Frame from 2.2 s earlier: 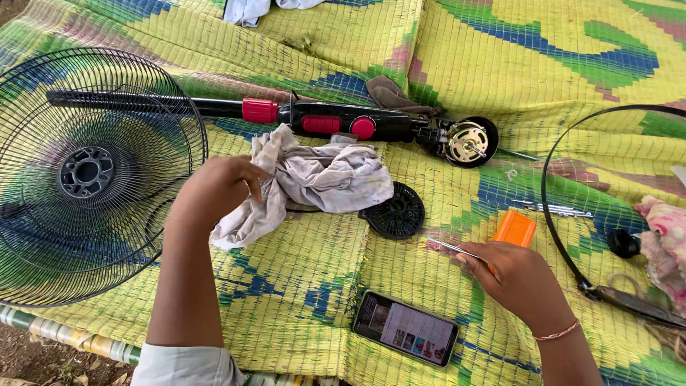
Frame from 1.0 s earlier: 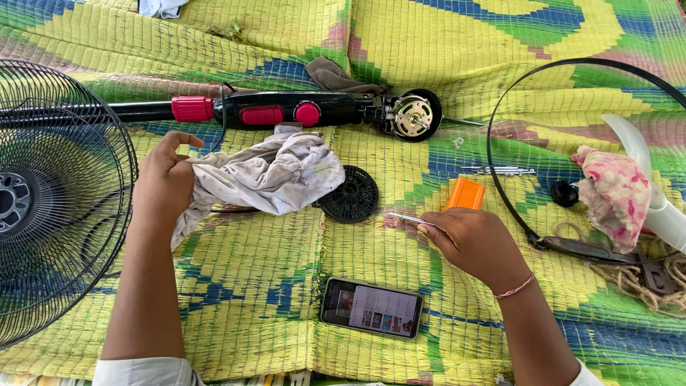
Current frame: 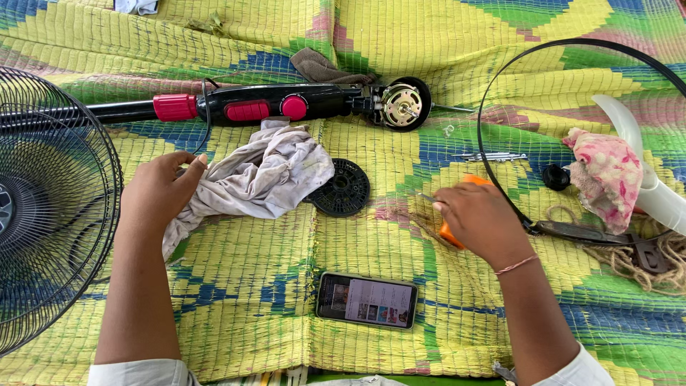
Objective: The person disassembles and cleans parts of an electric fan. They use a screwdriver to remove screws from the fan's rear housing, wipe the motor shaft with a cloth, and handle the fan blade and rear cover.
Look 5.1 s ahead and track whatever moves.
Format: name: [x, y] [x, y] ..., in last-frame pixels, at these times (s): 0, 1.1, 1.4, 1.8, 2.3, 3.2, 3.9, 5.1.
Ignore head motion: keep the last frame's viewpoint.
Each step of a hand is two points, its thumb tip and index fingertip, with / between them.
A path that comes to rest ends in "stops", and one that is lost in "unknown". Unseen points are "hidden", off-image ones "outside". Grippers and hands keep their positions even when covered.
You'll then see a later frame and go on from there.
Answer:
light grey cloth: [247, 180] [260, 168] [258, 168] [255, 172] [253, 177] [272, 175] [277, 158] [277, 158]
thin metal screwdriver shaft: [435, 200] [433, 103] [423, 114] [427, 112] [434, 118] [461, 186] [452, 187] [452, 191]
orange plastic tool case: [459, 217] [486, 232] stops
left hand: [204, 161]/[195, 161] [224, 174]/[209, 175] [224, 175]/[209, 177] [225, 178]/[210, 177] [227, 180]/[211, 181] [225, 183]/[208, 183] [248, 166]/[223, 144] [339, 295]/[358, 203]
right hand: [437, 205]/[439, 199] [441, 104]/[438, 104] [437, 109]/[431, 109] [437, 107]/[434, 107] [442, 118]/[440, 121] [469, 194]/[472, 187] [453, 192]/[457, 185] [454, 195]/[460, 190]

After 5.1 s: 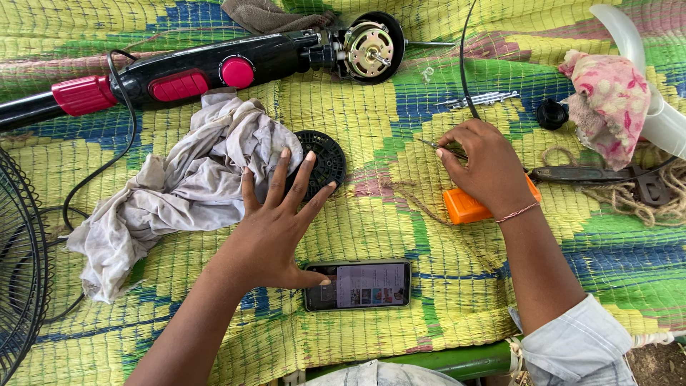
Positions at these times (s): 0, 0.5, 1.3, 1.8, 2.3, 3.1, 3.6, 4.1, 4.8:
round black vented motor cover: [313, 164] [313, 164] [313, 164] [309, 166] [309, 179] [288, 184] [279, 183] [279, 175] [283, 173]
black and red fan stand with motor: [204, 72] [204, 72] [204, 72] [204, 72] [204, 72] [204, 72] [204, 72] [201, 68] [184, 68]
left hand: [324, 285]/[331, 180] [323, 236]/[315, 172] [295, 199]/[295, 157] [301, 198]/[306, 161] [311, 212]/[301, 193] [288, 194]/[281, 187] stops
right hand: [440, 153]/[446, 146] [438, 154]/[443, 147] [439, 153]/[443, 146] [439, 155]/[444, 148] [439, 157]/[444, 149] [440, 156]/[445, 150] [371, 59]/[385, 26] [356, 61]/[357, 64] [346, 22]/[368, 71]

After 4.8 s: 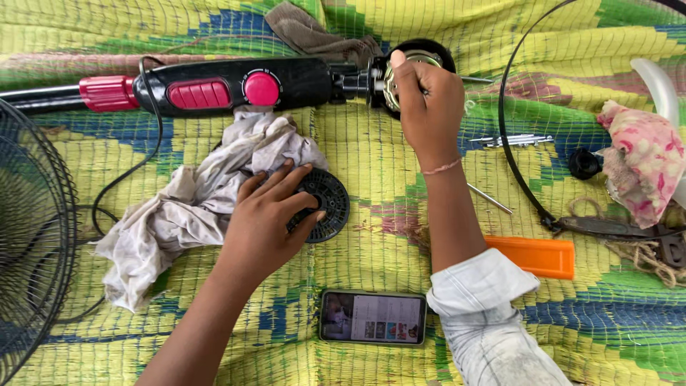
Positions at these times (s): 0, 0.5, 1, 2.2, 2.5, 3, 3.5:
light grey cloth: [200, 198] [200, 198] [200, 198] [200, 198] [245, 178] [235, 186] [259, 156]
round black vented motor cover: [317, 206] [317, 229] [339, 242] [286, 317] [289, 343] stops
black and red fan stand with motor: [227, 87] [222, 118] [231, 126] stops
left hand: [318, 216]/[310, 208] [318, 218]/[310, 207] [319, 217]/[314, 203] [281, 233]/[263, 190] [269, 198]/[240, 151] [233, 156]/[240, 159] [220, 134]/[231, 144]
right hand: [397, 56]/[410, 104] [382, 205]/[387, 192] [472, 212]/[475, 201] [453, 213]/[455, 204] [453, 212]/[456, 203] [449, 214]/[454, 203] [443, 227]/[445, 213]

